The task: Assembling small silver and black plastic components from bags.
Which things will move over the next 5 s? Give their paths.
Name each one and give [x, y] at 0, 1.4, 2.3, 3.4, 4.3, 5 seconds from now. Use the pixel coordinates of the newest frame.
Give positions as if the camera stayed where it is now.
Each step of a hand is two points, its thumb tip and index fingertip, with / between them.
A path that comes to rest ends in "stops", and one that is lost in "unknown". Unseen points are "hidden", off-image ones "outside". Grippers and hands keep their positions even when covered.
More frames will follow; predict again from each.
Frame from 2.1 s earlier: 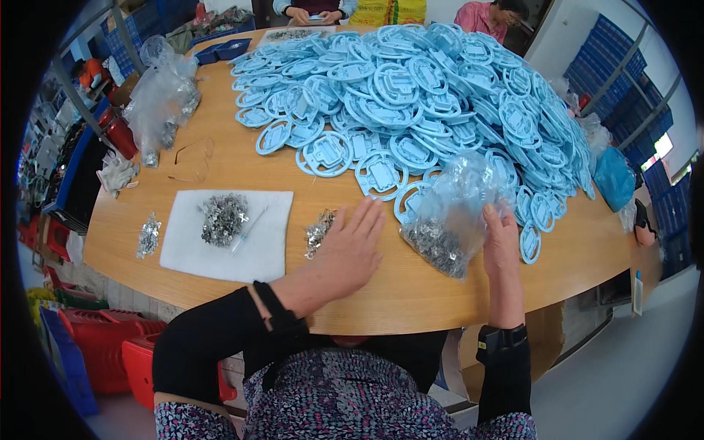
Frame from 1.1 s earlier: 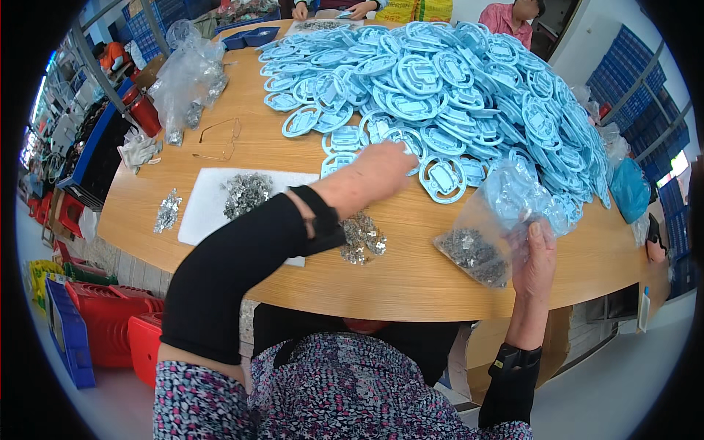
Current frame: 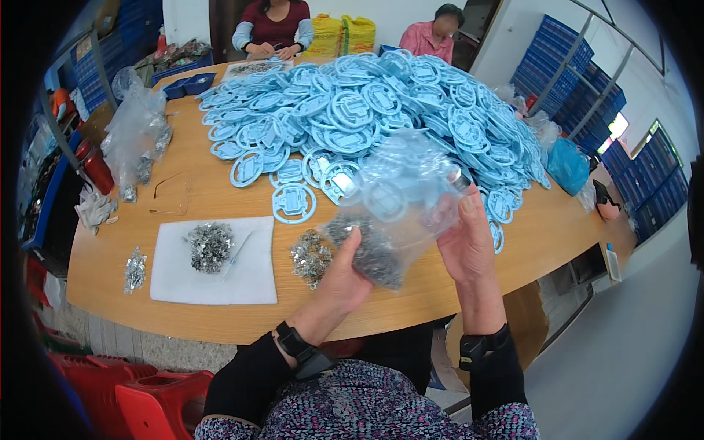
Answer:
clear bag of dark metal parts: [394, 211] [265, 226] [242, 226] [232, 218] [220, 206] [260, 221]
left hand: [356, 229]/[376, 221] [224, 214]/[239, 216] [195, 214]/[221, 213] [172, 210]/[197, 205] [155, 201]/[179, 195] [212, 197]/[236, 200]
right hand: [464, 196]/[453, 178] [364, 218]/[354, 210] [316, 212]/[309, 204] [333, 284]/[332, 272] [314, 214]/[297, 208] [331, 197]/[326, 209]

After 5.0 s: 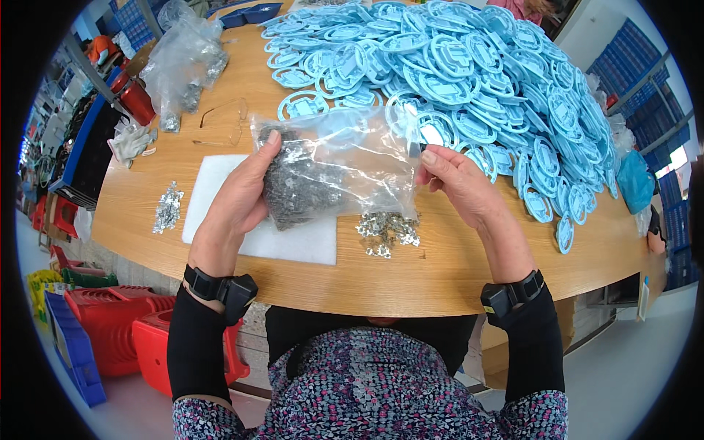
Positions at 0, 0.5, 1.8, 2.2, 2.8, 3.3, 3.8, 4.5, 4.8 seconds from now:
clear bag of dark metal parts: [333, 167] [334, 161] [335, 143] [327, 137] [315, 138] [300, 153] [301, 156] stops
left hand: [275, 131]/[304, 138] [286, 115]/[304, 117] [283, 82]/[305, 83] [269, 81]/[295, 81] [245, 82]/[275, 82] [217, 114]/[245, 109] [223, 125]/[251, 119] [222, 125]/[250, 118] [221, 132]/[247, 126]
right hand: [426, 153]/[415, 165] [411, 167]/[411, 168] [407, 166]/[406, 163] [405, 158]/[403, 155] [396, 158]/[396, 156] [390, 147]/[391, 146] [389, 156]/[389, 151] [392, 157]/[392, 153] [388, 159]/[389, 157]

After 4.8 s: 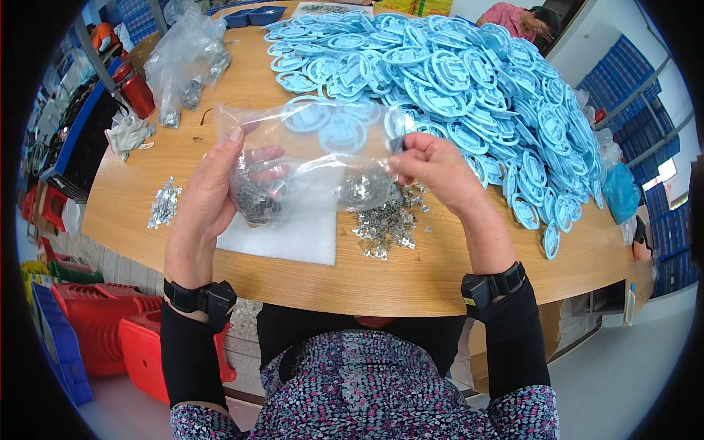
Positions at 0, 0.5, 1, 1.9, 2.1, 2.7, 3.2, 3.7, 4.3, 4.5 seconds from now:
clear bag of dark metal parts: [311, 159] [306, 160] [326, 135] [401, 121] [340, 71] [194, 70] [184, 73] stops
left hand: [234, 127]/[258, 124] [229, 142]/[254, 135] [247, 165]/[294, 153] [332, 121]/[323, 91] [309, 67]/[321, 82] [176, 84]/[170, 87] [221, 197]/[220, 185] [261, 209]/[265, 191] [252, 200]/[251, 192] [235, 170]/[240, 158]
right hand: [389, 164]/[390, 162] [385, 152]/[387, 147] [322, 64]/[319, 37] [463, 128]/[438, 126] [442, 108]/[431, 86] [480, 191]/[471, 190] [497, 221]/[491, 224] [490, 230]/[483, 232] [478, 226]/[473, 230] [473, 223]/[468, 227]

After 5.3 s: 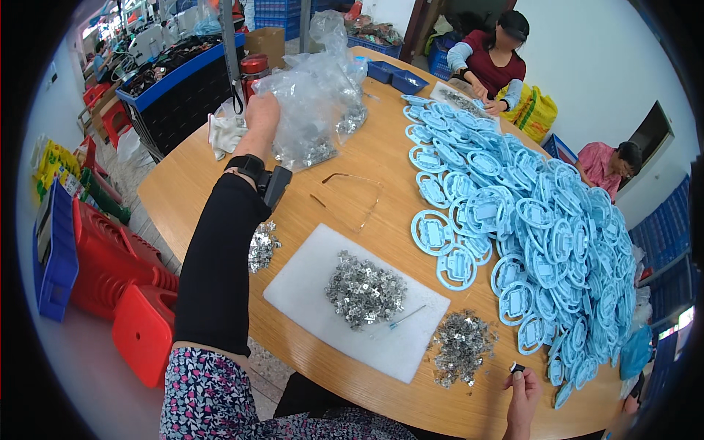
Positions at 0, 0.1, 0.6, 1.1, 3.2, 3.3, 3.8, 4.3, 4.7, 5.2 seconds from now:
clear bag of dark metal parts: [303, 121] [298, 121] [291, 132] stops
large clear bag with a few metal parts: [347, 99] [347, 99] [342, 95] [386, 69] [310, 229] [308, 228] [319, 223] [322, 228] [325, 232] [320, 224]
left hand: [268, 94]/[262, 100] [265, 94]/[257, 96] [330, 77]/[319, 62] [403, 37]/[401, 29] [260, 215]/[264, 210] [255, 205]/[262, 197] [243, 182]/[267, 184] [266, 181]/[282, 180] [252, 175]/[269, 172] [240, 174]/[263, 173]
right hand: [518, 372]/[512, 376] [516, 368]/[511, 372] [519, 367]/[514, 375] [530, 355]/[525, 358] [371, 273]/[374, 276] [371, 268]/[375, 272] [374, 270]/[381, 275] [372, 278]/[383, 283] [370, 278]/[381, 282] [378, 267]/[391, 275]

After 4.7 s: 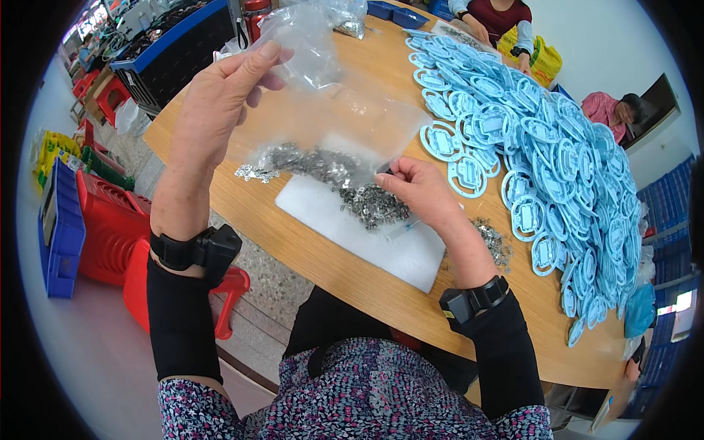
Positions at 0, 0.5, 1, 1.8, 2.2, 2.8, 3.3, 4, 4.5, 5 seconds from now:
large clear bag with a few metal parts: [336, 126] [331, 120] [331, 116] [321, 111] [317, 113] [292, 118] [297, 84] [347, 85] [363, 90] [439, 54]
left hand: [272, 49]/[284, 59] [260, 49]/[278, 61] [255, 53]/[274, 61] [237, 56]/[259, 59] [229, 59]/[252, 66] [191, 113]/[212, 110] [227, 140]/[252, 133] [270, 133]/[299, 120] [287, 142]/[313, 130] [411, 112]/[384, 68]
right hand: [382, 176]/[393, 182] [389, 165]/[403, 174] [386, 161]/[402, 172] [381, 156]/[393, 164] [377, 154]/[387, 162] [374, 129]/[383, 131] [347, 18]/[363, 27] [452, 64]/[448, 56] [467, 54]/[463, 54] outside

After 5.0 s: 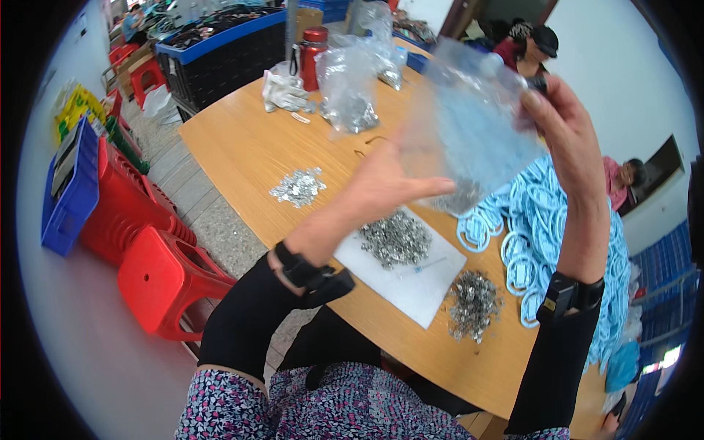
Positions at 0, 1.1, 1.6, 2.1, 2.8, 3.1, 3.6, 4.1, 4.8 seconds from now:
large clear bag with a few metal parts: [471, 130] [369, 93] [363, 96] [389, 81] [368, 99] stops
small clear bag of silver parts: hidden hidden hidden [337, 96] [336, 100] [320, 74] [338, 89] [329, 61] [472, 210]
left hand: [441, 175]/[424, 132] [346, 77]/[338, 80] [325, 104]/[312, 99] [401, 116]/[389, 85] [331, 81]/[329, 85] [304, 60]/[308, 62] [335, 70]/[334, 74] [307, 37]/[309, 43] [403, 170]/[430, 178]
right hand: [529, 96]/[517, 91] [511, 233]/[508, 235] [513, 265]/[510, 269] [507, 273]/[505, 277] [507, 284]/[504, 286] [502, 281]/[499, 287] [497, 284]/[493, 287] [491, 269]/[487, 268] [493, 177]/[489, 177]

